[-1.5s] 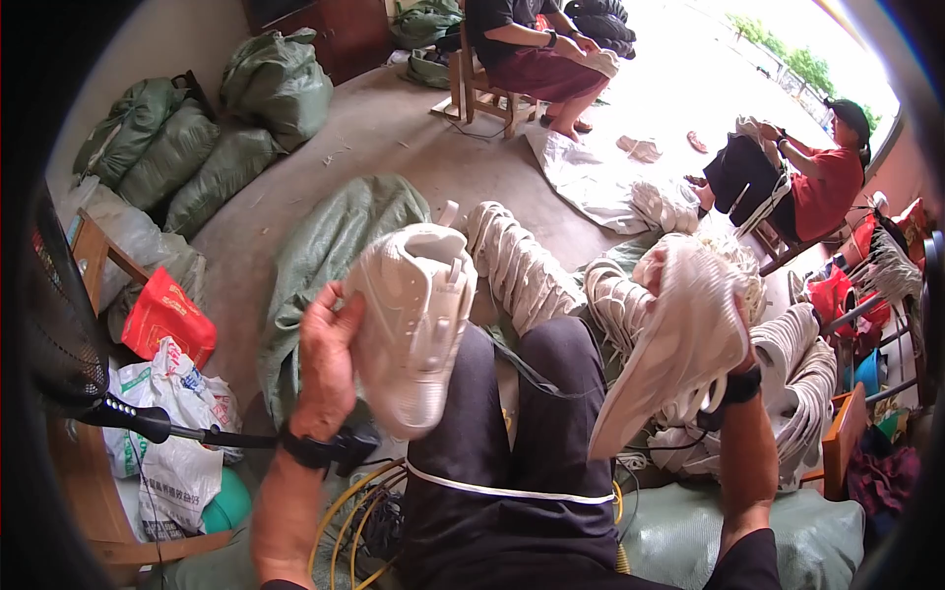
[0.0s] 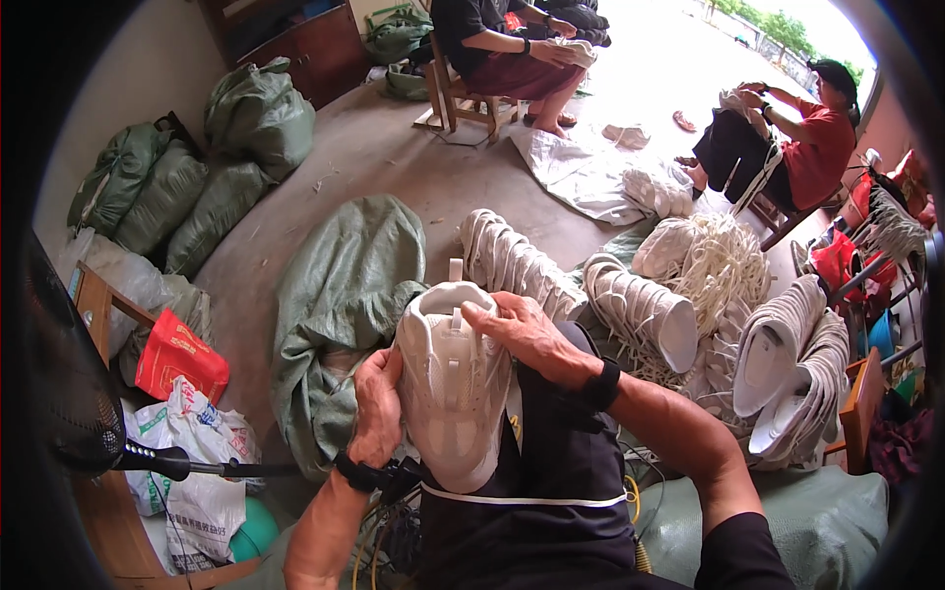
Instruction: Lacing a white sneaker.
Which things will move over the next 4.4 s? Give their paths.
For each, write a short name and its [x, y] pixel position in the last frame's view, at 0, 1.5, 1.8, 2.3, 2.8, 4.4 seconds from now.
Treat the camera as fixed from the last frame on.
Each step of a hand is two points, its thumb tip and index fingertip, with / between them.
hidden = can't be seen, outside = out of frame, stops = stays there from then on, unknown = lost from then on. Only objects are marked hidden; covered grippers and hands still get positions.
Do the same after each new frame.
white shoelace: [524, 501] [524, 501] [524, 501] [484, 509] [570, 447] [532, 451]
left hand: [396, 344]/[414, 353] [483, 414]/[412, 336] [493, 428]/[427, 362] [445, 497]/[447, 467] [450, 512]/[451, 524] [467, 436]/[441, 450]
right hand: [470, 305]/[473, 323] [482, 346]/[492, 333] [473, 351]/[475, 325] [499, 532]/[504, 518] [687, 375]/[686, 381] [543, 464]/[542, 463]

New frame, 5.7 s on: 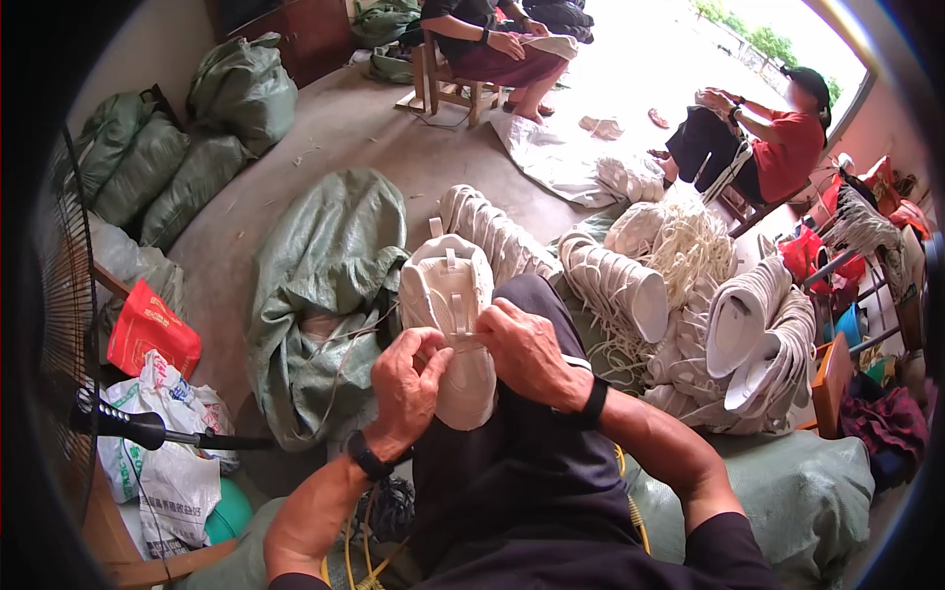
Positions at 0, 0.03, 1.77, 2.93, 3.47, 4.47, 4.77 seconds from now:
right hand: [475, 337]/[481, 332] [475, 337]/[479, 331] [872, 312]/[865, 313] [488, 440]/[477, 427] [519, 412]/[510, 403] [542, 397]/[525, 372] [516, 398]/[505, 372]

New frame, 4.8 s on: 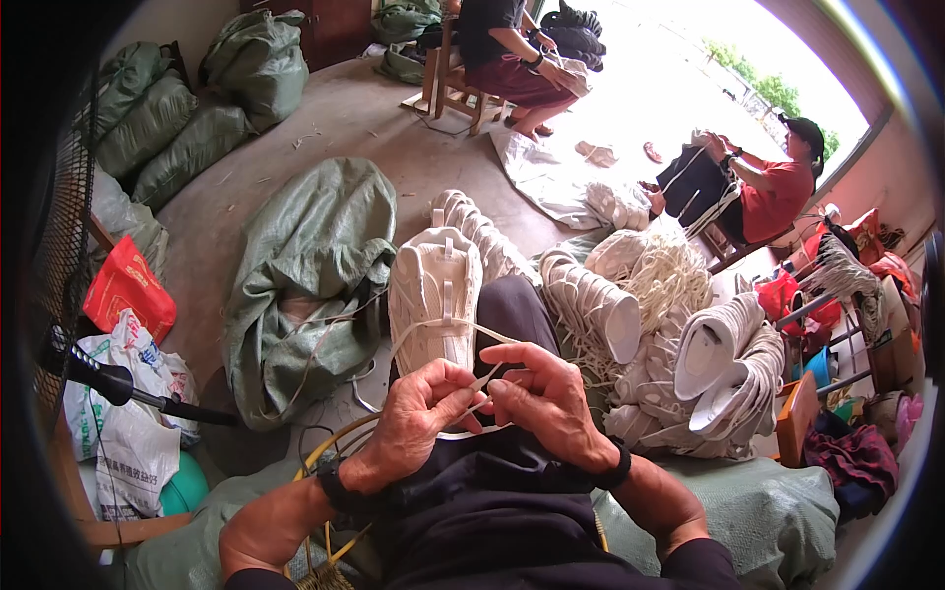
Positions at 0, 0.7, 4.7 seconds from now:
white shoelace: [446, 322] [446, 323] [464, 338]
left hand: [472, 388]/[479, 389] [479, 400]/[485, 402] [343, 315]/[369, 321]

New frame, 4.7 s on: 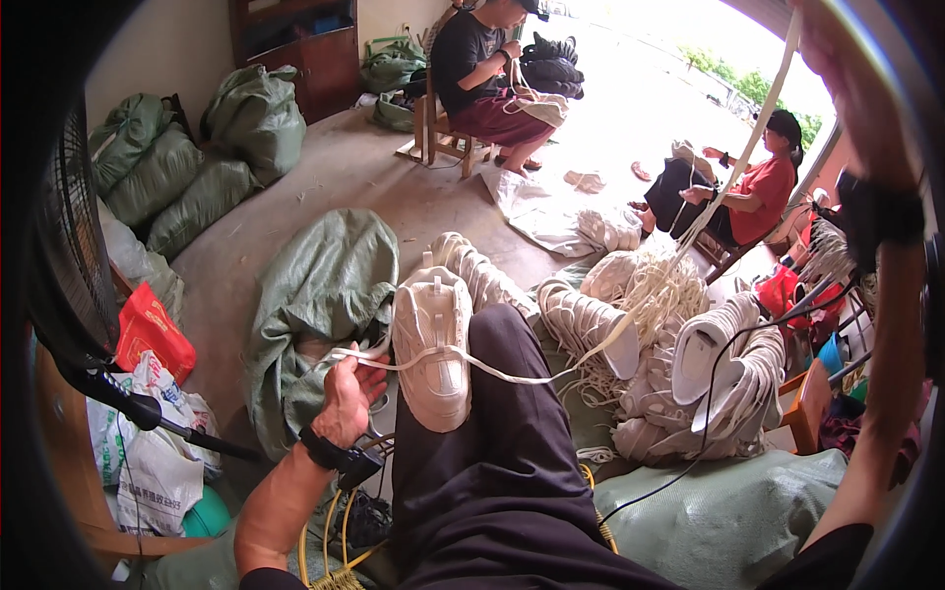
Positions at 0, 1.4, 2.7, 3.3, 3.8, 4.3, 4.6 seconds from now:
white shoelace: [443, 350] [439, 351] [450, 357] [462, 361] stops
left hand: [353, 348]/[376, 353] [405, 351]/[398, 334] [445, 359]/[442, 352] [444, 360]/[446, 339] stops
right hand: [822, 53]/[804, 48] [468, 345]/[475, 345] [467, 355]/[472, 356] [466, 360]/[446, 343] [470, 358]/[467, 351] [471, 363]/[472, 357] [472, 364]/[474, 359]

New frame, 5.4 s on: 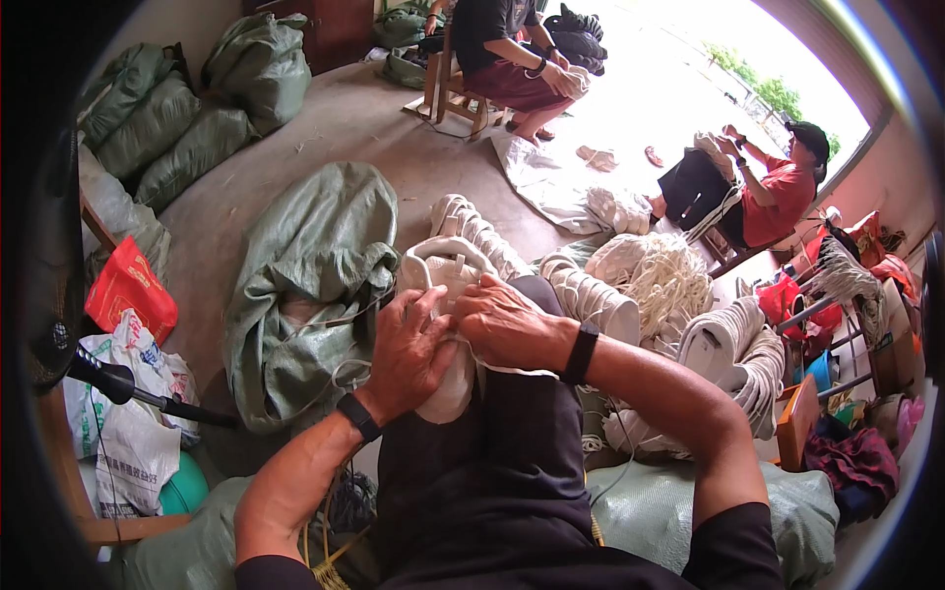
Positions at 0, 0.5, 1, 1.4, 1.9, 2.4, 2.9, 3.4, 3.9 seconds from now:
white shoelace: [472, 355] [474, 353] [469, 347] [470, 345] [477, 335] [472, 325] [471, 319] [474, 307] [435, 338]
left hand: [449, 345]/[450, 321] [451, 346]/[449, 320] [453, 348]/[453, 338] [453, 351]/[452, 343] [457, 350]/[452, 344] [455, 348]/[450, 343] [454, 344]/[453, 329] [392, 335]/[389, 356] [370, 338]/[379, 343]
right hand: [471, 341]/[472, 336] [449, 330]/[461, 322] [491, 223]/[485, 245] [635, 103]/[622, 112] unknown

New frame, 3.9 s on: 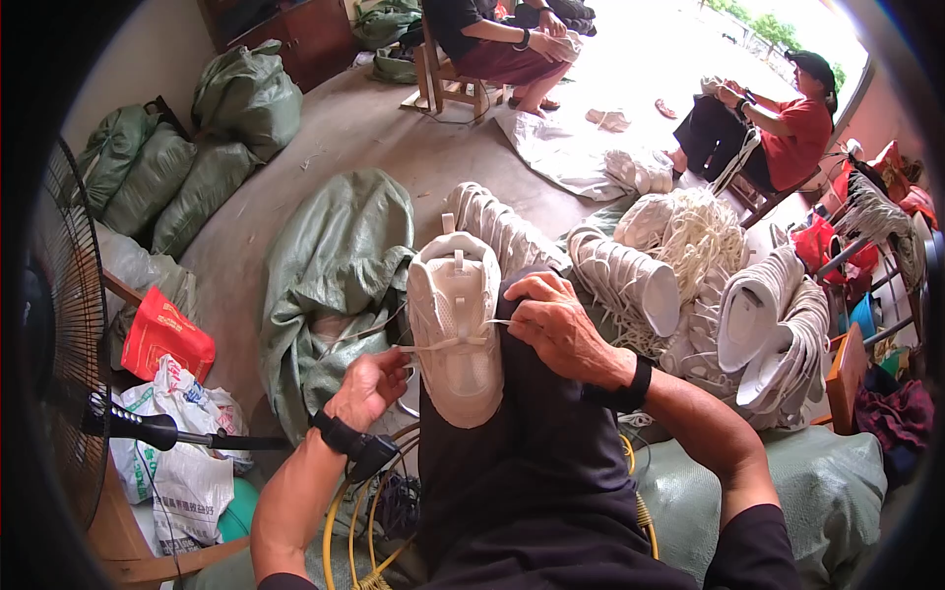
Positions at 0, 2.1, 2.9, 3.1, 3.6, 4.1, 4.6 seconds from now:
left hand: [395, 348]/[406, 351] [165, 450]/[165, 425] [382, 349]/[389, 329] [374, 339]/[379, 324] [433, 350]/[432, 358] [440, 356]/[440, 366] [445, 348]/[437, 355]
right hand: [515, 332]/[521, 327] [525, 322]/[530, 320] [523, 326]/[527, 325] [520, 325]/[522, 313] [487, 388]/[458, 350] stops

